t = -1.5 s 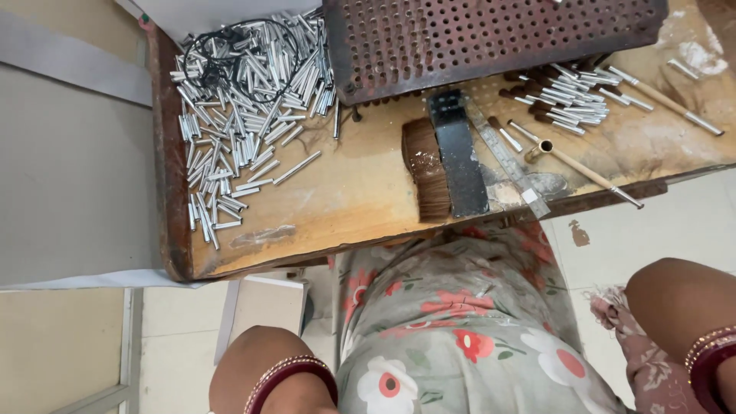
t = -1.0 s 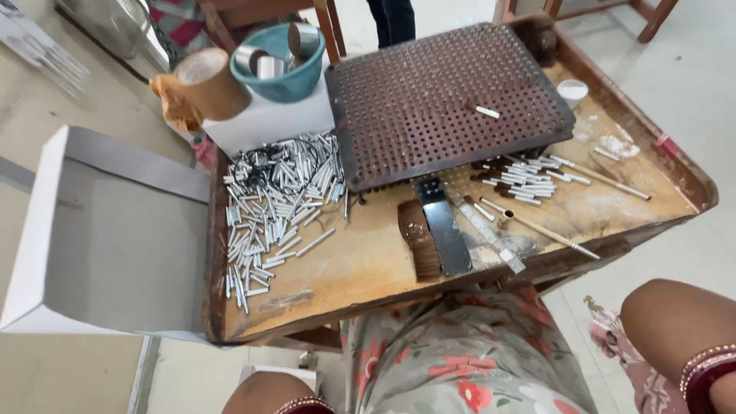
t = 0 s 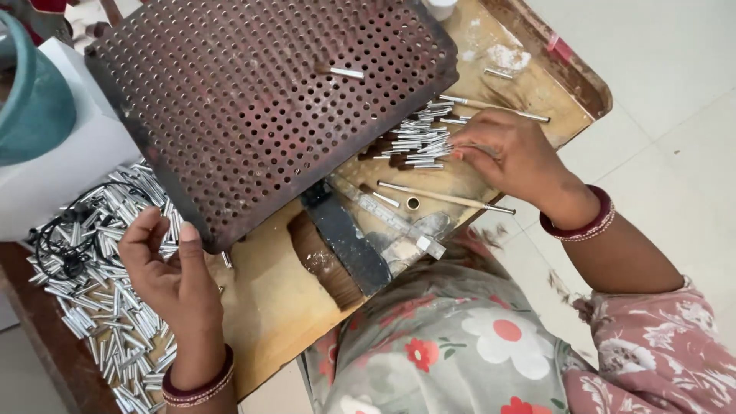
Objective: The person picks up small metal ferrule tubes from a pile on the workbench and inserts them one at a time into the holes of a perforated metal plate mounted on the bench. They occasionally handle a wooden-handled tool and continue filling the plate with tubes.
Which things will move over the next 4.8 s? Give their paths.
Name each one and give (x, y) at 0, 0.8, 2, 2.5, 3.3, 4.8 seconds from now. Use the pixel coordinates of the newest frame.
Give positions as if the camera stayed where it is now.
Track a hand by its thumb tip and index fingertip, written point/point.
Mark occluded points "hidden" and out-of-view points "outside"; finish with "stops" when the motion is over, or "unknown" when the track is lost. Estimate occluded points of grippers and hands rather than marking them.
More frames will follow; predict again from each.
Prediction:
perforated metal plate: (270, 98) (318, 99) (326, 102) (314, 98) (309, 111) (319, 101)
metal ferrule with bristles: (343, 71) (343, 71) (340, 89) (375, 46) hidden hidden
metal ferrule with bristles: (443, 151) (417, 47) hidden hidden hidden hidden
bunch of bristled ferrules: (416, 136) (416, 136) (416, 136) (416, 136) (416, 136) (430, 154)
left hand: (188, 228)/(158, 219) (235, 240)/(232, 215) (253, 246)/(236, 223) (253, 240)/(239, 219) stops
right hand: (457, 152)/(452, 141) (434, 46)/(438, 37) (384, 94)/(392, 89) (413, 42)/(424, 37) (437, 179)/(443, 149) (438, 172)/(441, 149)

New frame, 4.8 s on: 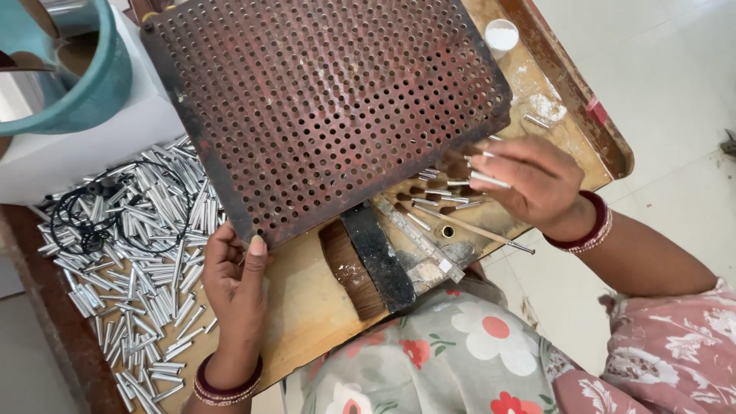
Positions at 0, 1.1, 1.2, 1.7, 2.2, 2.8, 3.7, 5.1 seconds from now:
perforated metal plate: (328, 98) (310, 87) (313, 82) (305, 87) (308, 92) (307, 91) (305, 91) (303, 96)
bunch of bristled ferrules: (481, 170) (274, 164) stops
metal ferrule with bristles: hidden (327, 100) (313, 109) hidden hidden hidden hidden hidden
metal ferrule with bristles: hidden hidden hidden hidden (364, 153) (297, 132) hidden hidden
right hand: (469, 187)/(476, 165) (342, 103)/(340, 91) (324, 108)/(322, 97) (292, 127)/(321, 96) (380, 146)/(378, 126) (302, 132)/(311, 121) (294, 127)/(329, 97) (340, 118)/(345, 104)

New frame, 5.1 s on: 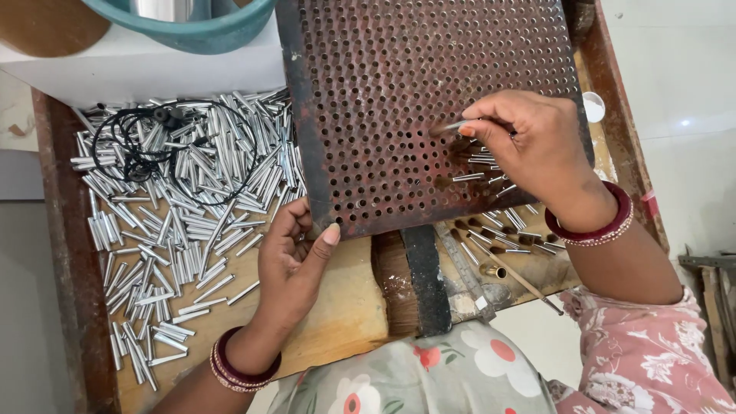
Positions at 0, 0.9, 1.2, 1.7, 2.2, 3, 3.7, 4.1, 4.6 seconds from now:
metal ferrule with bristles: hidden (466, 160) (477, 120) hidden hidden hidden hidden hidden hidden
right hand: (463, 125)/(470, 113) (472, 165)/(479, 158) (478, 121)/(489, 110) (446, 130)/(490, 122) (471, 137)/(458, 116) (467, 204)/(470, 189) (411, 215)/(446, 194) (447, 214)/(458, 193) (409, 222)/(451, 198)

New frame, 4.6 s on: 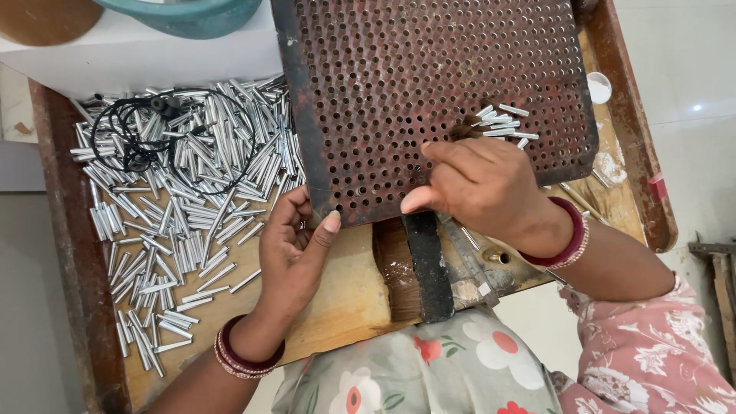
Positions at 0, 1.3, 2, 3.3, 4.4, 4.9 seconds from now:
right hand: (406, 206)/(448, 182) (464, 111)/(450, 99) (404, 130)/(442, 108) (414, 111)/(455, 95) (443, 127)/(445, 117) (449, 121)/(456, 111)

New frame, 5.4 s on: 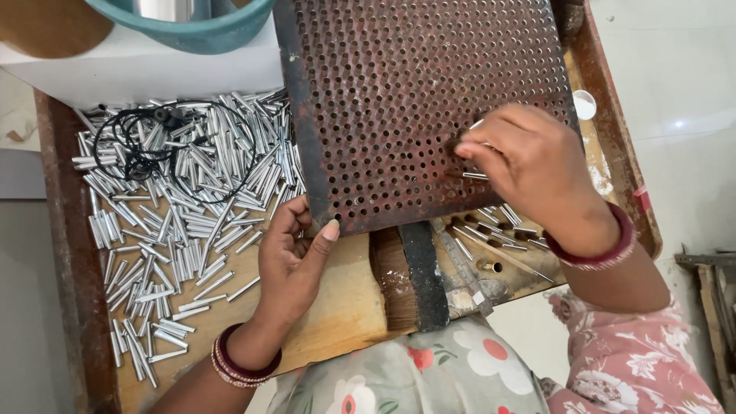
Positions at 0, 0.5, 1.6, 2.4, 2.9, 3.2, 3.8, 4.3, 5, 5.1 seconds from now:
metal ferrule with bristles: hidden hidden (476, 149) (447, 143) hidden hidden hidden hidden hidden hidden
metal ferrule with bristles: hidden hidden hidden (467, 173) (465, 176) (460, 144) hidden hidden hidden hidden
metal ferrule with bristles: hidden hidden hidden hidden hidden hidden hidden (489, 145) (471, 146) (469, 146)
right hand: (454, 151)/(469, 141) (491, 131)/(498, 125) (486, 156)/(492, 150) (450, 144)/(467, 134) (478, 184)/(483, 173) (475, 149)/(482, 141) (413, 139)/(453, 126) (500, 149)/(504, 137) (476, 151)/(486, 137) (475, 150)/(486, 137)

